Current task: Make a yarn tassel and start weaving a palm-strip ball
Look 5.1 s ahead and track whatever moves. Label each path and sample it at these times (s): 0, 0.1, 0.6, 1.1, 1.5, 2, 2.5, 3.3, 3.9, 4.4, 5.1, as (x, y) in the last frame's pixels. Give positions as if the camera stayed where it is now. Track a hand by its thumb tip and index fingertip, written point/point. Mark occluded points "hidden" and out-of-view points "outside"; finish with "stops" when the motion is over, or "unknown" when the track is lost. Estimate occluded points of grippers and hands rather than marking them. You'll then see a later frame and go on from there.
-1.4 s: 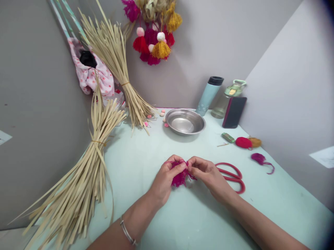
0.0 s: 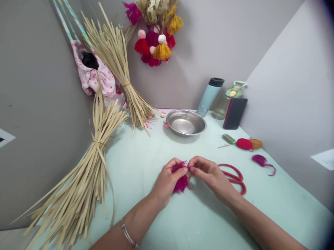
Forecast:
left hand: (189, 168)/(185, 169) (186, 165)/(182, 167) (190, 167)/(185, 169) (179, 156)/(182, 171) (190, 168)/(186, 170) (190, 168)/(185, 169) (189, 169)/(186, 170) (184, 163)/(182, 168) (186, 165)/(184, 168) (181, 158)/(180, 163) (186, 163)/(183, 167)
right hand: (188, 167)/(190, 169) (187, 169)/(189, 171) (189, 164)/(195, 178) (189, 163)/(191, 168) (188, 167)/(191, 169) (190, 163)/(196, 175) (190, 169)/(191, 172) stops

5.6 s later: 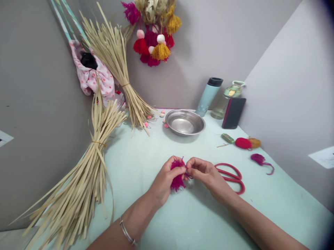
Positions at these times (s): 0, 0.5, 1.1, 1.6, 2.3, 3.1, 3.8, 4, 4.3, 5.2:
left hand: (187, 167)/(183, 166) (180, 157)/(183, 167) (186, 162)/(182, 166) (189, 167)/(185, 167) (190, 167)/(186, 170) (186, 168)/(184, 170) (190, 169)/(185, 169) (189, 167)/(185, 169) (186, 165)/(183, 168) (182, 159)/(180, 166)
right hand: (185, 168)/(189, 172) (184, 171)/(187, 176) (190, 161)/(189, 166) (189, 163)/(190, 169) (187, 166)/(198, 178) (186, 169)/(189, 172) stops

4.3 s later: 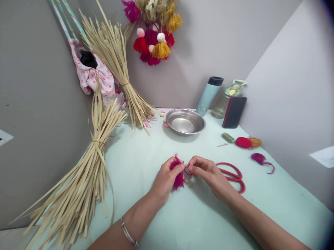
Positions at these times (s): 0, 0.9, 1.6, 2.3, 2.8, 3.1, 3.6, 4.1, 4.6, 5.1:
left hand: (187, 164)/(184, 168) (182, 159)/(181, 165) (183, 159)/(181, 163) (186, 161)/(184, 168) (187, 163)/(184, 170) (186, 164)/(184, 168) (186, 165)/(184, 170) (187, 166)/(184, 170) (188, 167)/(184, 171) (188, 169)/(185, 172)
right hand: (188, 166)/(191, 171) (187, 167)/(190, 171) (186, 165)/(187, 171) (190, 160)/(191, 166) (188, 164)/(190, 171) (188, 163)/(190, 169) (187, 168)/(187, 172) (187, 169)/(188, 172) stops

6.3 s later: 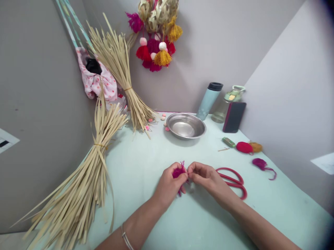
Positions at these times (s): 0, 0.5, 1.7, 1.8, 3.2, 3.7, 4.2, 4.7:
magenta yarn tassel: (179, 176) (178, 178) (178, 178) (177, 176) (182, 179) (184, 188) (183, 186) (179, 181)
left hand: (188, 174)/(185, 176) (187, 170)/(185, 174) (187, 172)/(184, 170) (185, 169)/(181, 170) (187, 173)/(186, 169) (194, 176)/(191, 177) (191, 171)/(188, 176) (179, 158)/(180, 175)
right hand: (188, 175)/(191, 177) (188, 174)/(192, 177) (194, 162)/(191, 163) (193, 164)/(195, 170) (190, 171)/(192, 178) (196, 162)/(197, 171) (193, 166)/(198, 179) (193, 163)/(198, 177)

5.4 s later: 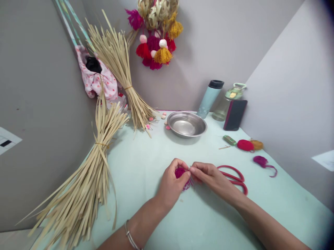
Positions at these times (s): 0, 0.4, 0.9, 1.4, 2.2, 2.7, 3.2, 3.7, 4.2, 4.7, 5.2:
left hand: (190, 172)/(187, 170) (189, 169)/(187, 171) (190, 172)/(188, 175) (190, 172)/(189, 174) (188, 166)/(186, 169) (186, 165)/(183, 168) (187, 164)/(185, 169) (188, 165)/(185, 164) (187, 162)/(185, 166) (190, 165)/(188, 170) (175, 154)/(181, 157)
right hand: (190, 168)/(200, 181) (191, 167)/(192, 171) (190, 170)/(191, 172) (191, 171)/(191, 168) (189, 169)/(190, 163) (190, 169)/(191, 162) (189, 169)/(190, 163) stops

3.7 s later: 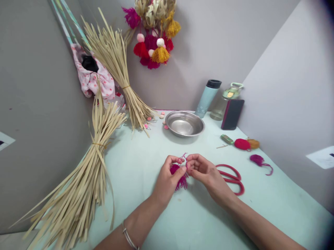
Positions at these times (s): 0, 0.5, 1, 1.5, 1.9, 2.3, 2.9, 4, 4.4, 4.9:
magenta yarn tassel: (179, 177) (178, 177) (179, 179) (177, 173) (181, 170) (190, 161) (189, 161) (188, 169) (186, 169) (194, 160)
left hand: (186, 165)/(182, 163) (184, 161)/(182, 166) (188, 165)/(185, 169) (172, 153)/(179, 157) (171, 152)/(182, 155) (175, 156)/(178, 160) (185, 162)/(177, 157) (187, 166)/(182, 162) (186, 163)/(181, 163) (174, 153)/(174, 158)
right hand: (187, 167)/(188, 161) (187, 167)/(188, 162) (187, 167)/(189, 161) (187, 165)/(186, 160) (186, 174)/(182, 163) (195, 157)/(192, 160) (195, 158)/(193, 161) (194, 162)/(191, 156) (191, 162)/(189, 161) (199, 154)/(197, 155)

